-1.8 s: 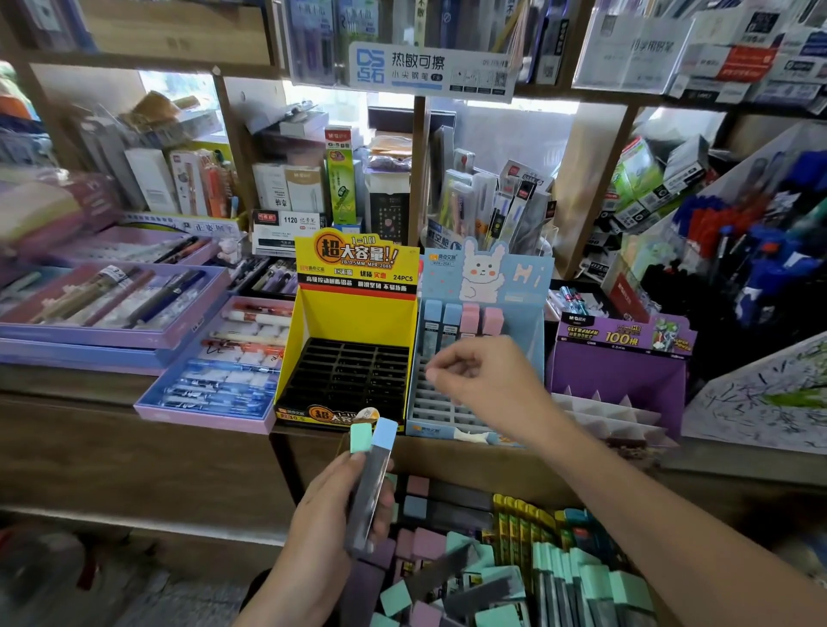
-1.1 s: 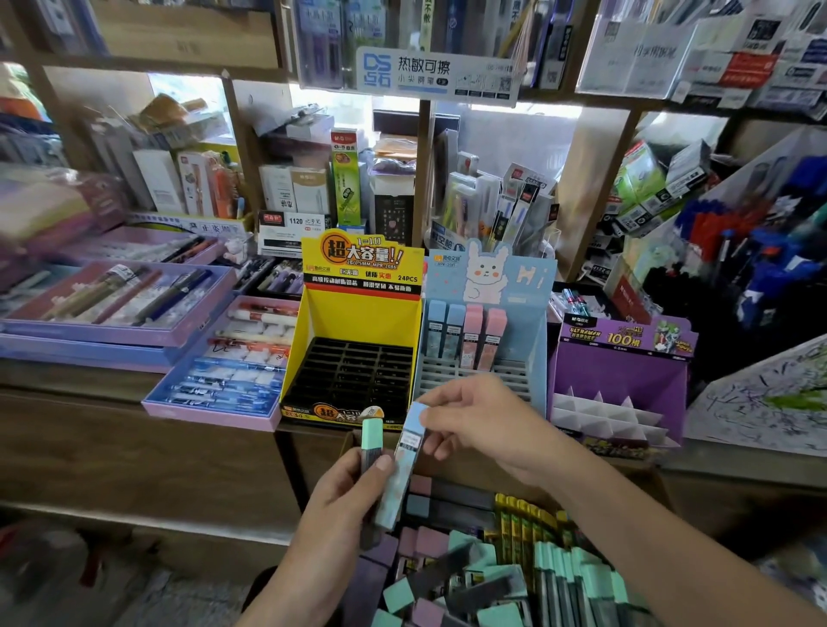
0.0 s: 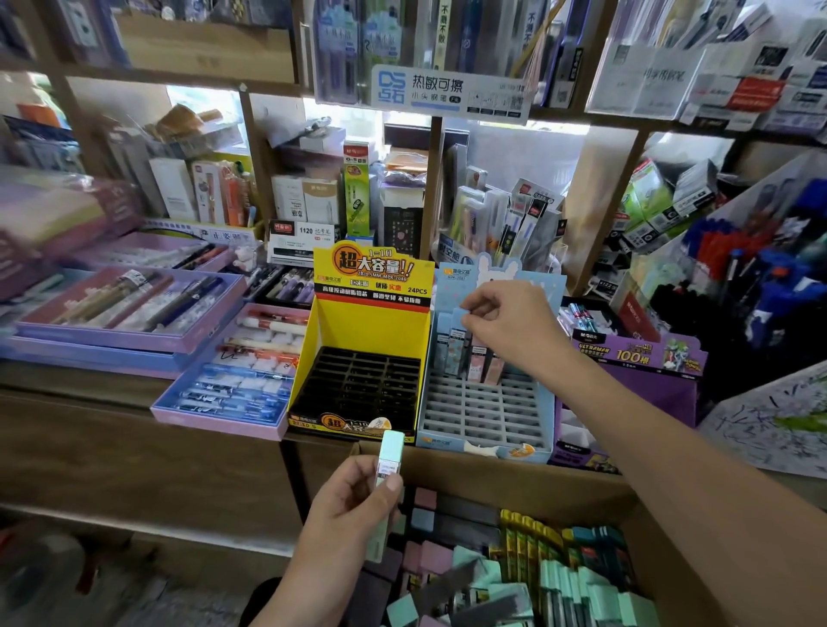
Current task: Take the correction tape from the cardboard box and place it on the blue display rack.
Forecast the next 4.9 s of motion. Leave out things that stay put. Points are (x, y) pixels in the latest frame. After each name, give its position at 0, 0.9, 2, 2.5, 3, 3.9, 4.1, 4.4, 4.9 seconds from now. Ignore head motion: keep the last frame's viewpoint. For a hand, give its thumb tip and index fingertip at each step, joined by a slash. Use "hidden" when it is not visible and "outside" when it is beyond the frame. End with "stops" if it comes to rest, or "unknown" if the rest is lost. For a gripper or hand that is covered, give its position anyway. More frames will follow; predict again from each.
green-capped slim case: (384, 494) (383, 494) (448, 425) (505, 370) (533, 354) stops
left hand: (399, 481)/(399, 479) (389, 479)/(396, 486) (450, 417)/(459, 419) (506, 366)/(516, 361) (531, 349)/(529, 354) (518, 365)/(521, 376) (520, 368)/(526, 364) (498, 431)/(506, 426) outside/(452, 600)
right hand: (468, 315)/(463, 309) (453, 318)/(449, 323) (549, 584)/(544, 564) (551, 569)/(544, 552) (554, 563)/(544, 546) (552, 565)/(542, 544) (553, 564)/(543, 547) (544, 558)/(534, 536) outside/(469, 580)

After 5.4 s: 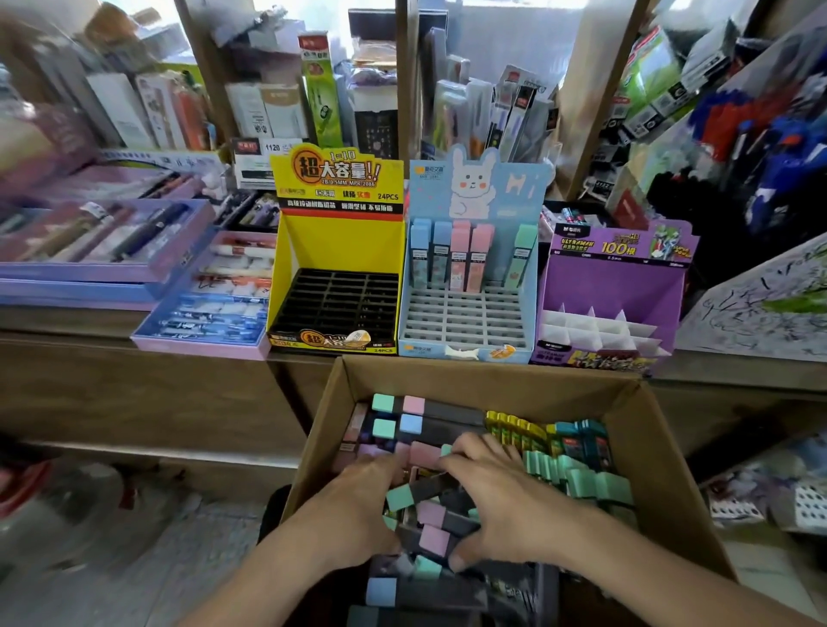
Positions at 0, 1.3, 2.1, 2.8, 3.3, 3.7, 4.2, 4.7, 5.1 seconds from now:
green-capped slim case: hidden (462, 438) (450, 380) (446, 327) (439, 329) (451, 367) (473, 350) (511, 287) (513, 239)
pink-capped slim case: hidden (463, 478) (464, 444) (455, 407) (449, 399) (439, 422) (410, 408) (402, 397) (396, 394)
green-capped slim case: hidden (421, 475) (448, 468) (434, 431) (421, 434) (422, 396) (388, 425) (384, 413) (379, 408)
green-capped slim case: hidden hidden (423, 405) (422, 367) (409, 392) (404, 396) (380, 376) (383, 362) (378, 357)
left hand: (401, 544)/(409, 468) (418, 460)/(415, 455) (442, 383)/(418, 405) (431, 392)/(451, 387) (437, 400)/(455, 388) (430, 393)/(444, 406) (407, 377)/(426, 398) (422, 389)/(421, 400) (410, 380)/(417, 393)
right hand: (445, 562)/(428, 458) (440, 460)/(435, 461) (430, 436)/(408, 408) (429, 394)/(418, 373) (420, 420)/(428, 351) (423, 390)/(430, 367) (471, 373)/(465, 358) (511, 300)/(507, 271) (525, 229)/(522, 224)

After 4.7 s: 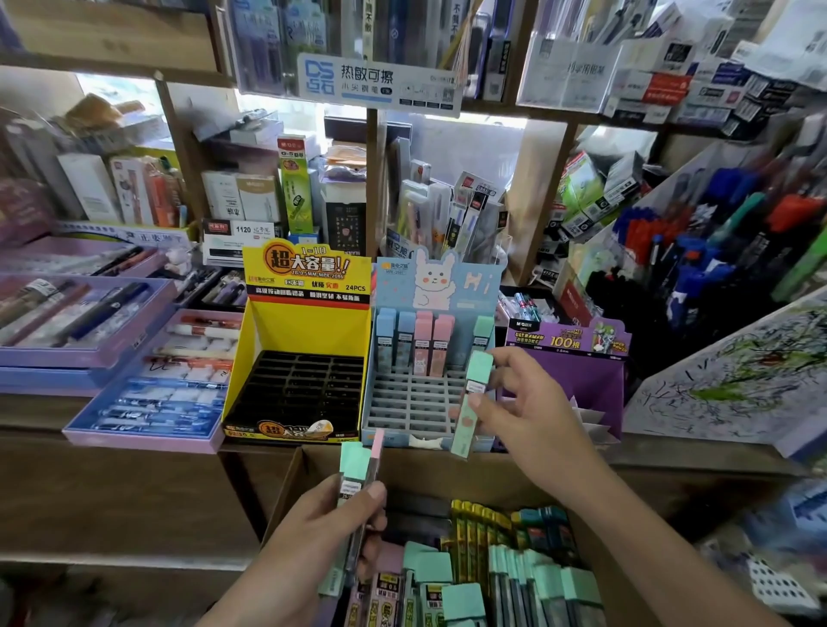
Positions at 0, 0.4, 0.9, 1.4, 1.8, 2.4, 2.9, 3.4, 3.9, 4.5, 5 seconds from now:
green-capped slim case: (470, 405) (473, 355) (463, 337) (459, 341) stops
pink-capped slim case: (364, 498) (358, 492) (356, 489) (356, 489) (356, 488) (359, 486) (368, 478) (385, 462) (437, 350) (435, 350) (425, 356)
green-capped slim case: (345, 517) (340, 509) (330, 505) (330, 505) (330, 504) (333, 506) (336, 501) (342, 504) (332, 498) stops
green-capped slim case: (346, 459) (341, 451) hidden hidden hidden hidden hidden hidden (321, 447) stops
left hand: (385, 489)/(384, 499) (373, 477)/(380, 490) (362, 468)/(370, 490) (361, 470)/(371, 488) (362, 470)/(372, 486) (366, 473)/(374, 486) (366, 471)/(382, 468) (363, 478)/(383, 466) (354, 467)/(362, 484) (346, 465)/(365, 483) (345, 470)/(371, 483)
right hand: (471, 394)/(467, 368) (482, 327)/(479, 323) (472, 311)/(471, 306) (468, 319)/(470, 313) (468, 320)/(468, 312) (461, 316)/(460, 315) (414, 378)/(403, 373) (389, 414)/(389, 410) (445, 322)/(445, 320) (436, 330)/(432, 329) (439, 334)/(433, 332)

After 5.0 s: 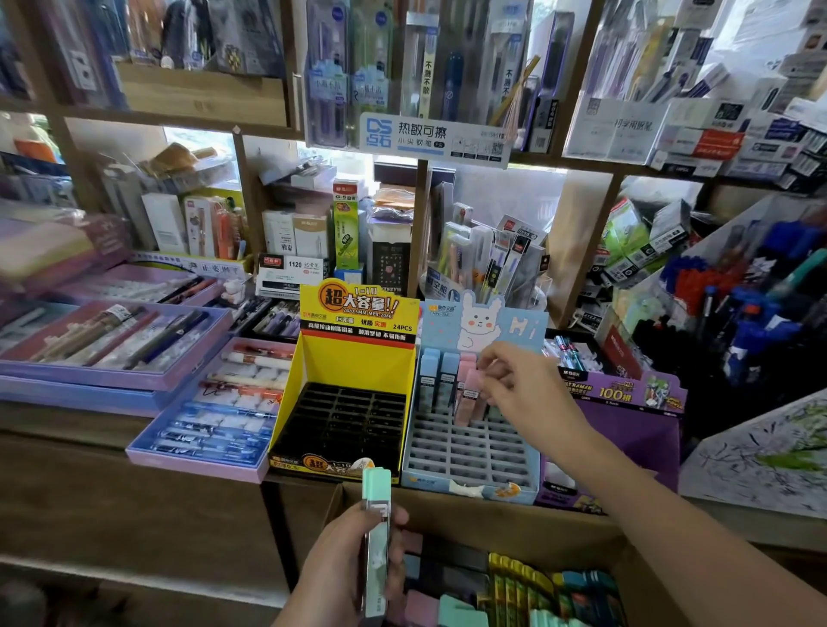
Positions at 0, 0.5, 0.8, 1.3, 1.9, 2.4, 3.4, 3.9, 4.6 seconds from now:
green-capped slim case: (377, 540) (389, 530) (390, 526) (427, 474) (521, 385) (521, 393) stops
green-capped slim case: (367, 489) (372, 502) (375, 500) (374, 533) (372, 534) (373, 536) (387, 524) (465, 445) (508, 396)
left hand: (388, 513)/(413, 529) (394, 507)/(417, 509) (396, 503)/(419, 505) (380, 497)/(414, 506) (379, 503)/(401, 514) (382, 504)/(403, 519) (379, 484)/(420, 500) (472, 433)/(474, 442) (505, 393)/(504, 395)
right hand: (483, 378)/(477, 375) (488, 384)/(476, 370) (429, 447)/(423, 444) (444, 430)/(446, 426) (528, 363)/(530, 356) (528, 375)/(529, 371) (557, 421)/(553, 417) (551, 595)/(551, 582) (552, 609)/(558, 599)

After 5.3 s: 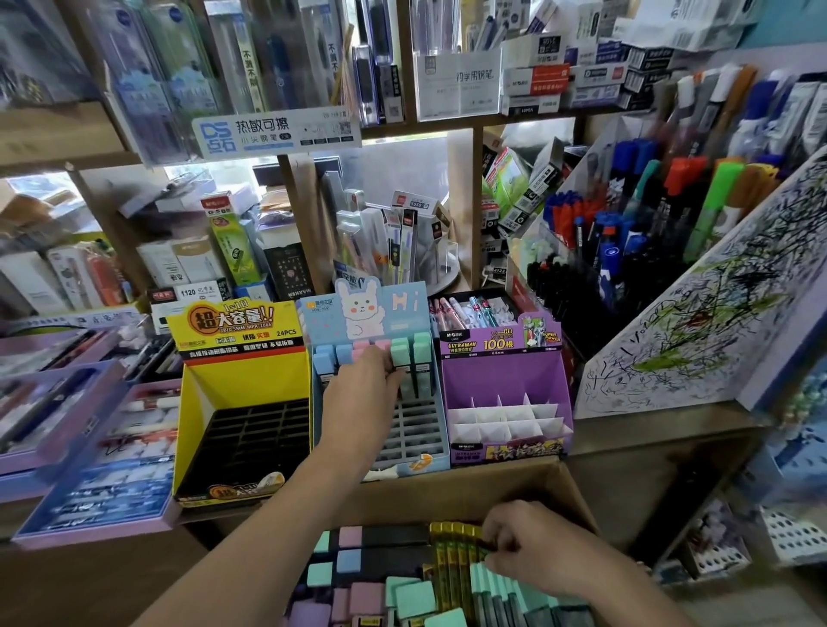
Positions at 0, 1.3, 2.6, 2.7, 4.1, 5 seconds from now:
pink-capped slim case: hidden outside outside outside (429, 620) outside
blue-capped slim case: hidden hidden outside outside outside (329, 618)
left hand: (398, 365)/(389, 369) outside outside outside outside/(340, 626) (346, 582)/(364, 565)
right hand: (480, 555)/(478, 538) outside outside outside outside outside/(328, 607)

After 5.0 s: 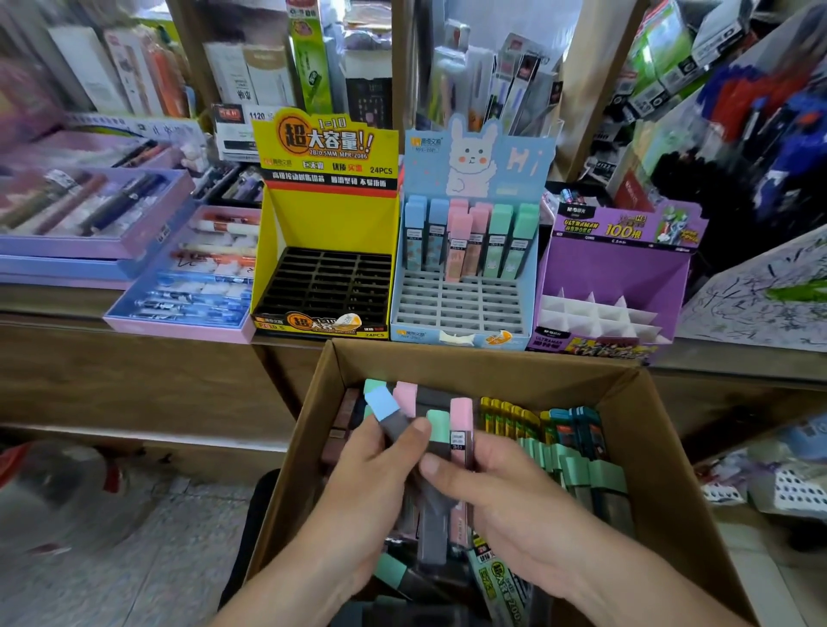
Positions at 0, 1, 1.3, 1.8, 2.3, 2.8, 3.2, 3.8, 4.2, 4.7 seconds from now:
pink-capped slim case: (461, 468) (495, 396) (495, 321) (489, 246) (476, 241) (475, 250) (473, 241) stops
green-capped slim case: (437, 481) (388, 414) (368, 370) (365, 372) (362, 371) (365, 372) (369, 369) (392, 363) (412, 338) (458, 295)
blue-capped slim case: (407, 446) (366, 419) (347, 374) (345, 373) (343, 372) (344, 373) (348, 370) (360, 371) (350, 372) (346, 367)
left hand: (425, 421)/(444, 411) (391, 402)/(396, 391) (370, 355)/(376, 347) (363, 356)/(369, 345) (361, 353)/(367, 341) (364, 352)/(371, 341) (370, 352)/(375, 337) (383, 360)/(388, 343) (376, 358)/(380, 352) (364, 349)/(373, 348)
right hand: (422, 463)/(406, 437) (484, 356)/(466, 358) (493, 301)/(476, 297) (504, 233)/(502, 227) (494, 227)/(488, 223) (492, 233)/(490, 248) (470, 251)/(467, 258) (415, 310)/(402, 297) (445, 297)/(437, 289) (490, 271)/(490, 256)

